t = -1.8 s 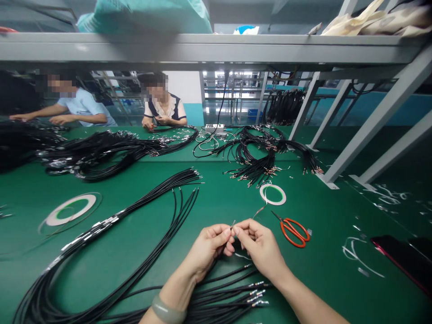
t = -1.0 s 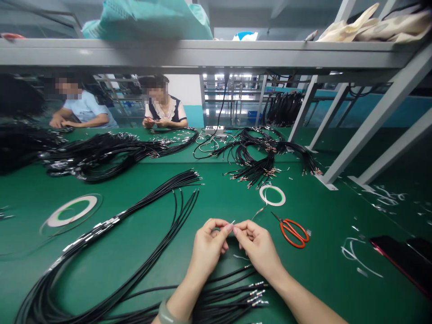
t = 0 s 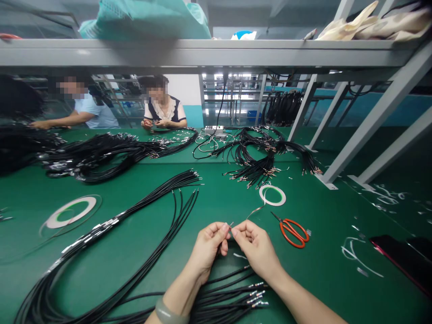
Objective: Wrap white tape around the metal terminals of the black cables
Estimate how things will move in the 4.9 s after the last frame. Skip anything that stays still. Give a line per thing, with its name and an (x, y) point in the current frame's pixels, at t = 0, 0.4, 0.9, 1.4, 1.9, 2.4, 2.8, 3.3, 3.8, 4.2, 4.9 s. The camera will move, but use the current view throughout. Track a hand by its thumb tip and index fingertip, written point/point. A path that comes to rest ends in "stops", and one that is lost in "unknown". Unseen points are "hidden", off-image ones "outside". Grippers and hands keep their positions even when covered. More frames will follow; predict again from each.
black cable with metal terminal: (223, 241) (224, 240) (225, 245) (226, 233) (224, 233) (225, 234) (227, 234) (226, 237) (225, 244) (225, 244) (249, 279)
white tape strip: (248, 217) (247, 217) (248, 213) (247, 217) (246, 218) (245, 218) (245, 217) (245, 215) (243, 213) (242, 215) (251, 207)
left hand: (231, 225)/(230, 233) (232, 226)/(230, 232) (235, 236)/(236, 236) (235, 232)/(231, 234) (231, 232)/(234, 234) (232, 232)/(232, 234) (234, 231)/(232, 233) (236, 231)/(234, 235) (235, 231)/(238, 235) (237, 233)/(237, 239) (249, 283)/(252, 279)
right hand: (234, 229)/(233, 237) (234, 229)/(239, 236) (242, 221)/(243, 218) (240, 222)/(236, 228) (235, 224)/(234, 232) (235, 225)/(234, 231) (236, 225)/(236, 233) (242, 220)/(238, 224) (236, 226)/(235, 233) (236, 224)/(236, 233) (251, 215)/(245, 211)

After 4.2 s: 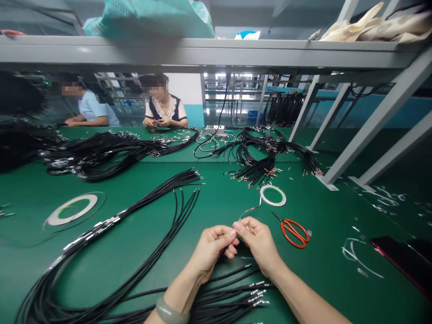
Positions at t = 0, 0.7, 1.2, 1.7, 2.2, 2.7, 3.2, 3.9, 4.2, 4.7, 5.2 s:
black cable with metal terminal: (227, 243) (250, 278) hidden hidden hidden hidden hidden hidden hidden hidden hidden
black cable with metal terminal: (182, 222) (182, 222) (182, 222) (182, 222) (182, 222) (182, 222) (182, 222) (182, 222) (182, 222) (205, 228) (228, 232)
white tape strip: (244, 214) (253, 206) (249, 218) (242, 220) (243, 222) (243, 223) (243, 222) (249, 217) (252, 218) (254, 215) (254, 207)
left hand: (238, 232)/(239, 238) (250, 282)/(253, 278) (238, 229)/(233, 227) (233, 228)/(233, 223) (229, 229)/(234, 225) (228, 230)/(233, 229) (228, 228)/(232, 230) (226, 226)/(231, 231) (221, 226)/(222, 221) (207, 226)/(209, 225) (235, 225)/(237, 229)
right hand: (238, 223)/(237, 232) (252, 215)/(246, 211) (237, 229)/(234, 231) (234, 231)/(229, 232) (234, 234)/(228, 237) (233, 234)/(229, 237) (233, 234)/(228, 237) (235, 230)/(227, 228) (236, 231)/(234, 232) (247, 216)/(243, 217) (253, 210)/(248, 210)

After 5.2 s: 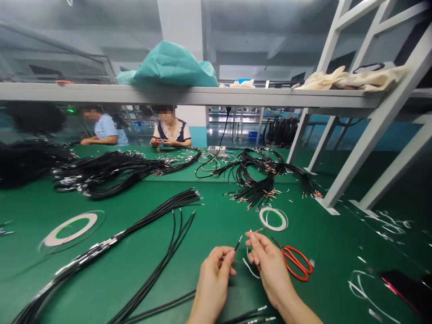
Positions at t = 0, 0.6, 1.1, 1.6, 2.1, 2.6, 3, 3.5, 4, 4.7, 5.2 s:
black cable with metal terminal: (227, 259) (231, 261) (232, 260) (234, 259) (235, 259) (235, 260) (234, 256) (229, 258) (233, 256) (237, 259) (233, 257)
white tape strip: (254, 232) (250, 235) (249, 234) (251, 234) (251, 233) (251, 233) (251, 233) (250, 240) stops
left hand: (234, 251)/(237, 256) (236, 252)/(239, 266) (238, 252)/(241, 266) (240, 255)/(242, 260) (240, 256)/(243, 258) (241, 257)/(244, 262) (240, 257)/(243, 244) (238, 257)/(242, 247) (238, 259)/(240, 248) (239, 262)/(249, 251) (240, 258)/(243, 247)
right hand: (253, 235)/(248, 235) (241, 249)/(238, 245) (245, 243)/(240, 247) (253, 238)/(242, 246) (251, 240)/(242, 246) (247, 243)/(242, 250) (254, 241)/(247, 237) (249, 248)/(248, 250) (246, 252)/(246, 257) (246, 251)/(250, 259) (243, 251)/(243, 255)

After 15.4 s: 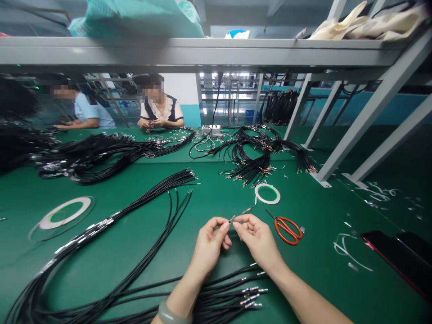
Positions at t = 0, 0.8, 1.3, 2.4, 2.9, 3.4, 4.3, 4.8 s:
left hand: (232, 223)/(231, 226) (230, 222)/(231, 225) (230, 221)/(231, 225) (230, 223)/(231, 224) (231, 224)/(232, 227) (233, 223)/(233, 235) (231, 227)/(235, 228) (233, 225)/(233, 236)
right hand: (235, 223)/(234, 224) (233, 229)/(230, 231) (233, 229)/(232, 233) stops

